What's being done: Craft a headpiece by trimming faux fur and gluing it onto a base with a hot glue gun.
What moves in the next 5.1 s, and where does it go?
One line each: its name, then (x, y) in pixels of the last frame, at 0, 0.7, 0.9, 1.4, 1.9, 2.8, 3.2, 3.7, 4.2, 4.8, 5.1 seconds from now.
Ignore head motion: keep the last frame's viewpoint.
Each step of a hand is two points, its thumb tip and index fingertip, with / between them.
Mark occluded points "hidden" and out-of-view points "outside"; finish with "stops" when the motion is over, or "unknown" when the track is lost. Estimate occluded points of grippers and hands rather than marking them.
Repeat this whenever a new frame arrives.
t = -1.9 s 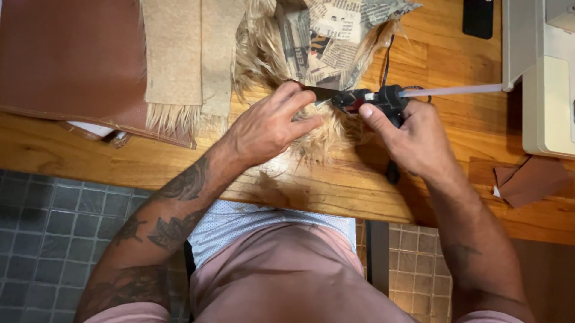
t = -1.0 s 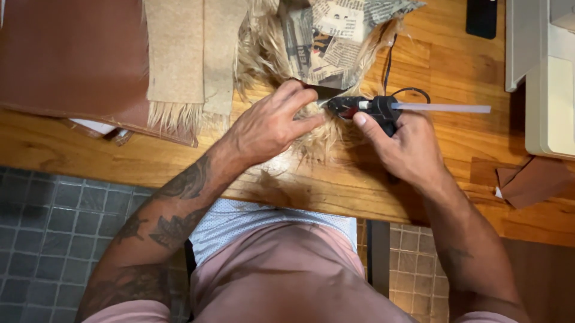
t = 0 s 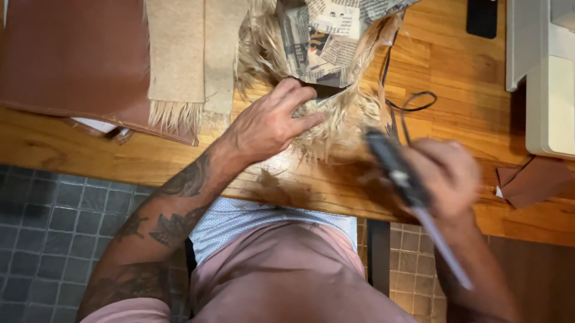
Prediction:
black hot glue gun: (400, 172) (454, 140) (450, 144) stops
newspaper headpiece with faux fur: (325, 58) (326, 53) (327, 52) (331, 53) (332, 53) (336, 53) (341, 48) (339, 48) (340, 50) (287, 71) (287, 68)
left hand: (296, 113)/(320, 113) (338, 122)/(321, 93) (332, 109)/(320, 95) (327, 101)/(325, 100) (328, 96)/(334, 90) (316, 119)/(322, 91) (316, 120)/(325, 90) (317, 117)/(318, 95) (304, 110)/(311, 102) (257, 84)/(251, 99) (231, 68)/(236, 79)
right hand: (382, 171)/(403, 150) (450, 160)/(466, 140) (445, 175)/(485, 130) (339, 102)/(336, 93) (339, 95)/(336, 91) (328, 121)/(321, 101) (326, 115)/(327, 92) (381, 113)/(377, 107) (385, 101)/(386, 96) (388, 94)/(388, 93) (389, 88)/(385, 88)

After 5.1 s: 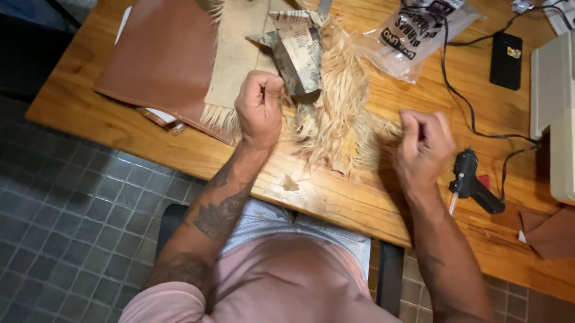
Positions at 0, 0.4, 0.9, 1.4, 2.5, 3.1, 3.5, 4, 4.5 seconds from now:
newspaper headpiece with faux fur: (322, 85) (322, 85) (327, 84) (332, 77) (363, 85) (372, 93) (367, 92) stops
left hand: (277, 77)/(279, 88) (308, 103)/(303, 109) (331, 119)/(336, 114) (306, 90)/(309, 97) (325, 42)/(325, 44) (334, 70)/(344, 51) (330, 66)/(338, 61) (325, 64)/(338, 56) (327, 68)/(333, 66)
right hand: (406, 111)/(402, 111) (393, 113)/(391, 114) (351, 123)/(344, 100) (364, 122)/(355, 101) (411, 62)/(405, 47) (422, 66)/(400, 57) (423, 65)/(393, 51) (403, 74)/(400, 70) (428, 57)/(395, 49)

